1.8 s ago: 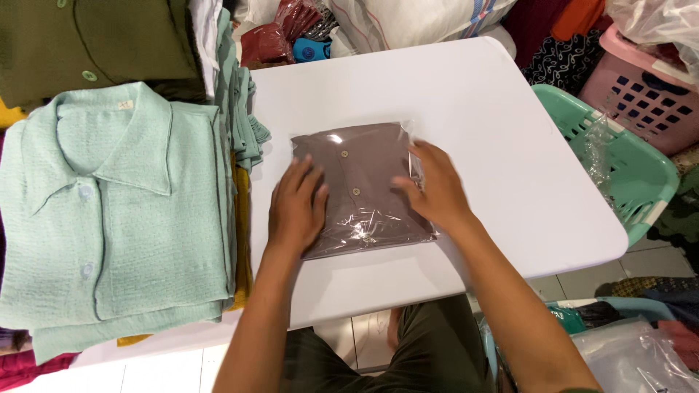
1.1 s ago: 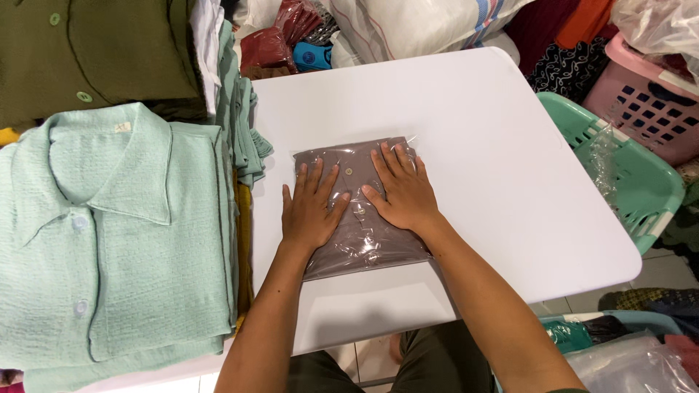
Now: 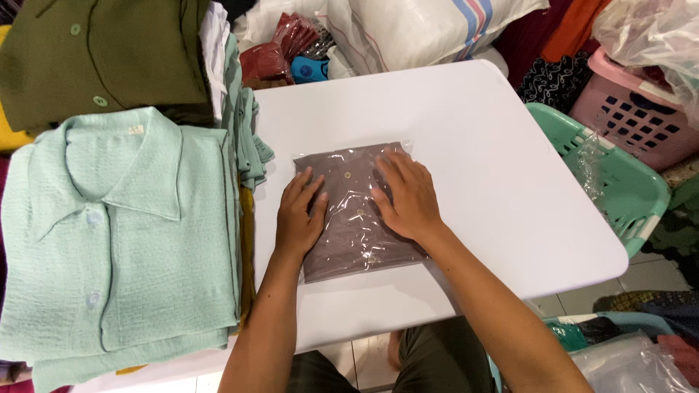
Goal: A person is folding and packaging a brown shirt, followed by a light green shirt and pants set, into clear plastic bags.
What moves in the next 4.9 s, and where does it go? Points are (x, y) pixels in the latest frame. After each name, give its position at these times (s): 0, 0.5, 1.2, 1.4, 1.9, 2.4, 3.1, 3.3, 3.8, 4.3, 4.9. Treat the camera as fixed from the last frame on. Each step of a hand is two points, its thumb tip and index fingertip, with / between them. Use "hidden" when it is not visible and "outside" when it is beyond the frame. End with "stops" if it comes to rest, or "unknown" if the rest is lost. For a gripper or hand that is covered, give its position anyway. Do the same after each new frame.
brown shirt in clear bag: (358, 211) (359, 209) (360, 175) (378, 173) (377, 221) (378, 218) (447, 200) (455, 191) (474, 118) (470, 109) (470, 106)
left hand: (324, 195)/(323, 178) (282, 186)/(280, 176) (295, 188)/(294, 173) (295, 181)/(318, 196) (309, 192)/(294, 182) (349, 205)/(347, 182) (350, 212)/(340, 186) (363, 215)/(358, 188) (328, 208)/(318, 186) (326, 217)/(316, 195) (326, 217)/(314, 197)
right hand: (372, 190)/(378, 160) (354, 274)/(354, 233) (409, 153)/(403, 164) (448, 148)/(436, 148) (446, 181)/(465, 168) (366, 196)/(360, 171) (442, 219)/(452, 178) (436, 219)/(442, 180) (450, 132)/(464, 109) (447, 121)/(460, 98) (467, 133)/(480, 118)

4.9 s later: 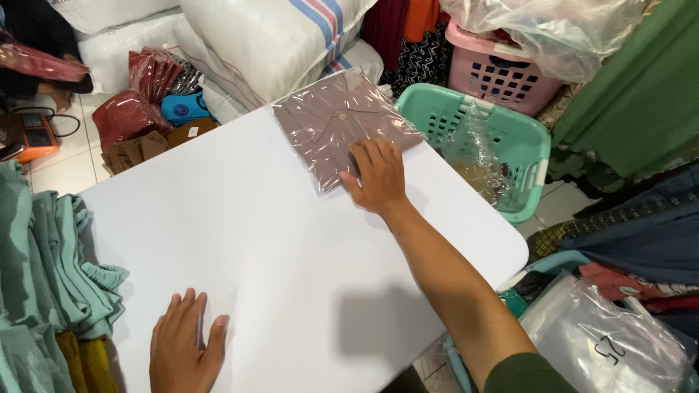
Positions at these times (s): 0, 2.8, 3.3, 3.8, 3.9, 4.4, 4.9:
right hand: (342, 171)/(351, 149) outside outside outside/(583, 385) outside/(567, 383) (478, 381)/(462, 356) (504, 392)/(494, 385)

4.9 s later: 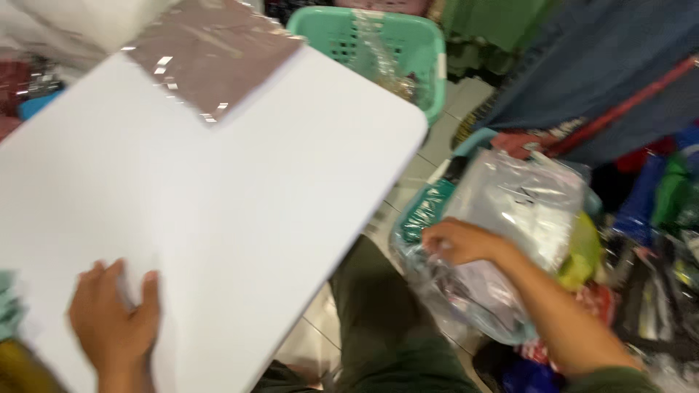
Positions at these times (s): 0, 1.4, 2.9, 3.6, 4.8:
clear plastic bag: (464, 286) (134, 242) (124, 274) stops
left hand: (150, 279)/(118, 264) (44, 347)/(61, 319) outside outside outside
right hand: (436, 254)/(426, 251) (230, 228)/(219, 247) (111, 272)/(87, 257) outside outside

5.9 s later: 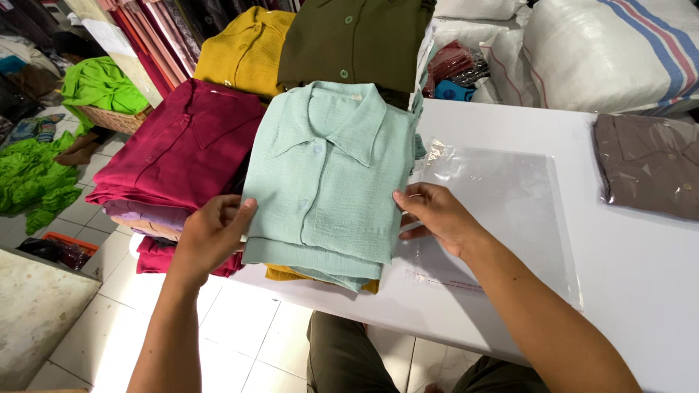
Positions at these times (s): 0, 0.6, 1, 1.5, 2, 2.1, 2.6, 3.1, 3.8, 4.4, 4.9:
light green shirt and pants set: (325, 180) (327, 180) (342, 160) (331, 164) (325, 171) (323, 171) (335, 178) (338, 194) (469, 196) (508, 233) (536, 225)
left hand: (254, 199)/(243, 201) (275, 172)/(266, 175) (284, 99)/(277, 107) (264, 123)/(263, 130) (255, 158)/(256, 164) (261, 162)/(260, 171) (293, 180)/(293, 188) (314, 213)/(301, 207) (430, 208)/(406, 176) (479, 242)/(467, 216) (540, 324)/(526, 241)
right hand: (395, 190)/(400, 195) (399, 187)/(400, 207) (413, 192)/(385, 223) (396, 204)/(364, 239) (395, 160)/(373, 181) (381, 159)/(372, 177) (384, 161)/(388, 164) (381, 204)/(384, 195) (490, 194)/(498, 168) (519, 221)/(536, 215) (499, 208)/(555, 210)

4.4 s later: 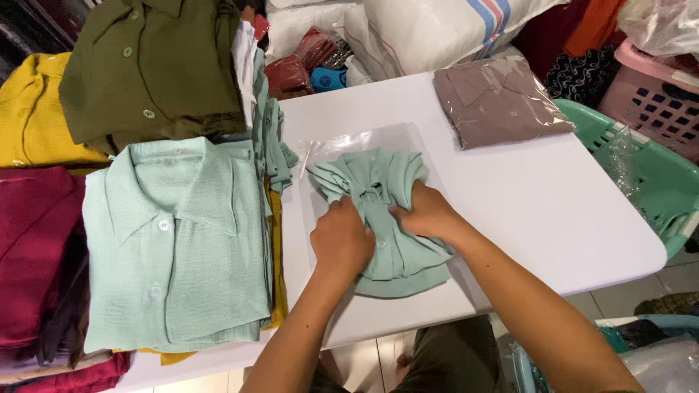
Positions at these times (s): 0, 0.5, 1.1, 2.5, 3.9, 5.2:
clear plastic bag: (366, 202) (366, 202) (345, 209) (369, 182) (357, 175) (355, 185)
light green shirt and pants set: (380, 218) (393, 208) (410, 205) (483, 217) (435, 228) (433, 235)
left hand: (365, 232)/(348, 211) (433, 290)/(400, 218) (364, 286)/(361, 267) (367, 242)/(372, 207) (336, 237)/(361, 202) (361, 227)/(383, 190)
right hand: (388, 202)/(406, 186) (359, 201)/(416, 178) (404, 203)/(409, 188) (489, 244)/(499, 208) (445, 231)/(422, 205) (424, 244)/(393, 213)

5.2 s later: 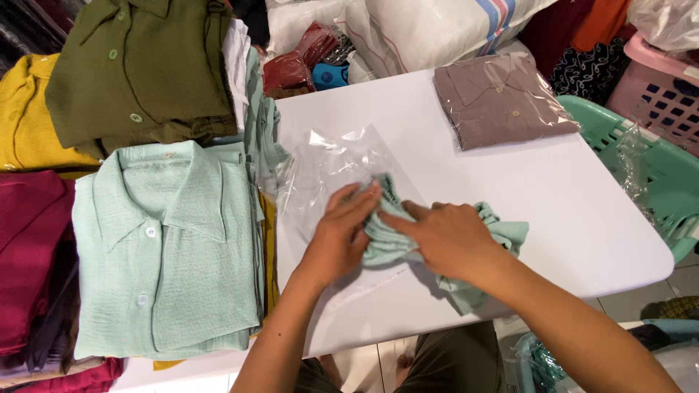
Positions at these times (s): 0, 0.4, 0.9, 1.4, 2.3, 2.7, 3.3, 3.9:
clear plastic bag: (341, 196) (349, 187) (352, 184) (362, 182) (364, 182) (367, 183) (373, 186) (372, 186)
light green shirt and pants set: (431, 240) (419, 215) (404, 209) (392, 202) (385, 189) (380, 193) (387, 193) (388, 195)
left hand: (357, 231)/(379, 194) (345, 248)/(372, 211) (356, 247)/(382, 211) (358, 256)/(389, 226) (348, 252)/(379, 224) (357, 242)/(380, 212) (372, 239)/(398, 215) (380, 235)/(402, 214)
right hand: (421, 249)/(390, 217) (414, 215)/(420, 181) (397, 219)/(404, 170) (388, 202)/(405, 165) (380, 177)/(401, 149) (391, 178)/(398, 144) (372, 179)/(376, 163) (377, 193)/(393, 154)

